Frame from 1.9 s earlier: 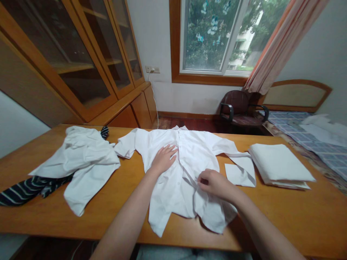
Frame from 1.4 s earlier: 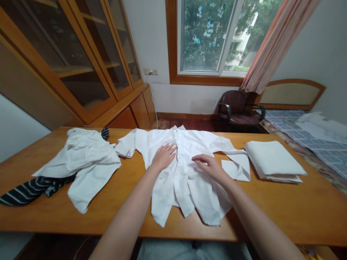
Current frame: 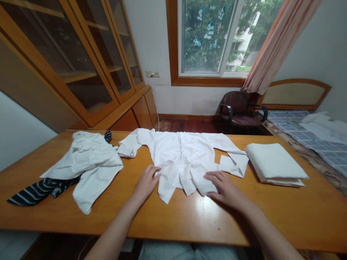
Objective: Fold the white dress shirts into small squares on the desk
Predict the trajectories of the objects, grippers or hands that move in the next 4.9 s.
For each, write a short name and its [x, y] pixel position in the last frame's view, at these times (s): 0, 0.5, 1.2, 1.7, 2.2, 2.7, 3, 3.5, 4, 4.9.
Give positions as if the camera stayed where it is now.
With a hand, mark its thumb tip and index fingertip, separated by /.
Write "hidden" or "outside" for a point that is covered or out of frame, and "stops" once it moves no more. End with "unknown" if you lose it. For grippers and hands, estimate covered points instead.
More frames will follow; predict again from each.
left hand: [160, 174]/[161, 172] [146, 165]/[143, 163] [157, 191]/[169, 187] [171, 198]/[172, 200] [165, 210]/[164, 215] [158, 198]/[162, 199] [162, 191]/[159, 199] [192, 178]/[189, 184] [196, 202]/[201, 203] [180, 202]/[180, 185]
right hand: [211, 193]/[205, 179] [230, 162]/[224, 162] [204, 194]/[193, 192] [203, 180]/[199, 178] [201, 172]/[197, 170] [201, 174]/[199, 169] [201, 175]/[199, 170] [209, 169]/[208, 164] [203, 184]/[199, 182] [192, 177]/[192, 174]

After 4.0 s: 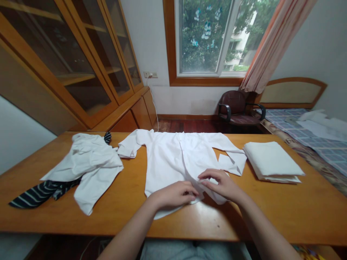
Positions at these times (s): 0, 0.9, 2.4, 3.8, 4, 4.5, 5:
left hand: [195, 200]/[201, 201] [180, 201]/[180, 184] [182, 166]/[185, 168] [186, 168]/[186, 171] stops
right hand: [202, 182]/[199, 181] [191, 177]/[192, 174] [192, 168]/[190, 169] [193, 165]/[191, 168] [191, 166]/[189, 169] stops

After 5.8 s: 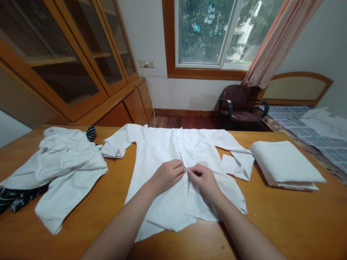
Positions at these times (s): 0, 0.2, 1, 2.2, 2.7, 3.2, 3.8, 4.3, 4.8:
left hand: [184, 172]/[184, 175] [183, 172]/[184, 172] [183, 172]/[183, 172] [183, 171]/[181, 173] [182, 171]/[183, 172] [181, 172]/[184, 172] [184, 172]/[184, 170] [184, 172]/[184, 168] [184, 171]/[183, 168]

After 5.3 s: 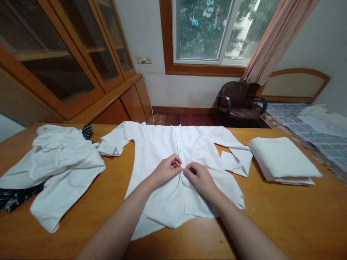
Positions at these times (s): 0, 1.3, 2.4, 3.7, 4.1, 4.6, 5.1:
left hand: [182, 169]/[181, 166] [181, 168]/[182, 166] [184, 170]/[181, 175] stops

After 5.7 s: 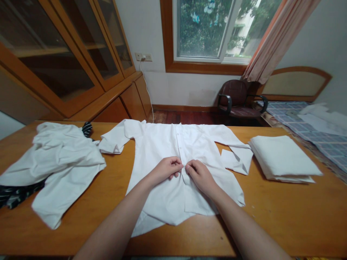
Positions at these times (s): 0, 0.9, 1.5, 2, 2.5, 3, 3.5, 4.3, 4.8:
white button-up dress shirt: [181, 155] [181, 154] [179, 159] [176, 181] [174, 188] [161, 186] [156, 183] stops
left hand: [183, 166]/[181, 169] [183, 168]/[180, 170] [181, 178]/[177, 178] [176, 221]/[172, 221] [164, 165]/[166, 158] [147, 160]/[148, 150] [142, 157]/[143, 148] [144, 153]/[144, 145] unknown
right hand: [188, 166]/[187, 172] [189, 165]/[187, 168] [193, 171]/[191, 159] [198, 178]/[198, 180] [190, 170]/[187, 159] [228, 154]/[224, 147] [235, 160]/[241, 153] [224, 145]/[217, 138] [197, 185]/[188, 177]

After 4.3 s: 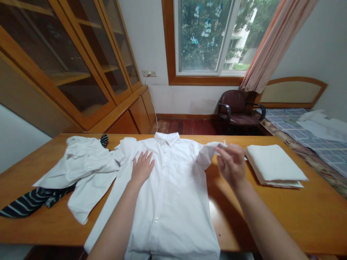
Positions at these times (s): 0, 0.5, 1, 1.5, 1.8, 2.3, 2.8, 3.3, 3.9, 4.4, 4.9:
white button-up dress shirt: [163, 186] [164, 187] [167, 184] [176, 183] [182, 184] [183, 184] [186, 184] stops
right hand: [219, 154]/[214, 149] [199, 188]/[190, 182] [205, 171]/[203, 162] [215, 164]/[216, 155] [219, 163]/[219, 154] [220, 164]/[216, 156] [222, 163]/[219, 156] [221, 159]/[217, 156] [218, 165]/[210, 159] [169, 205]/[170, 191] [174, 198]/[167, 188]

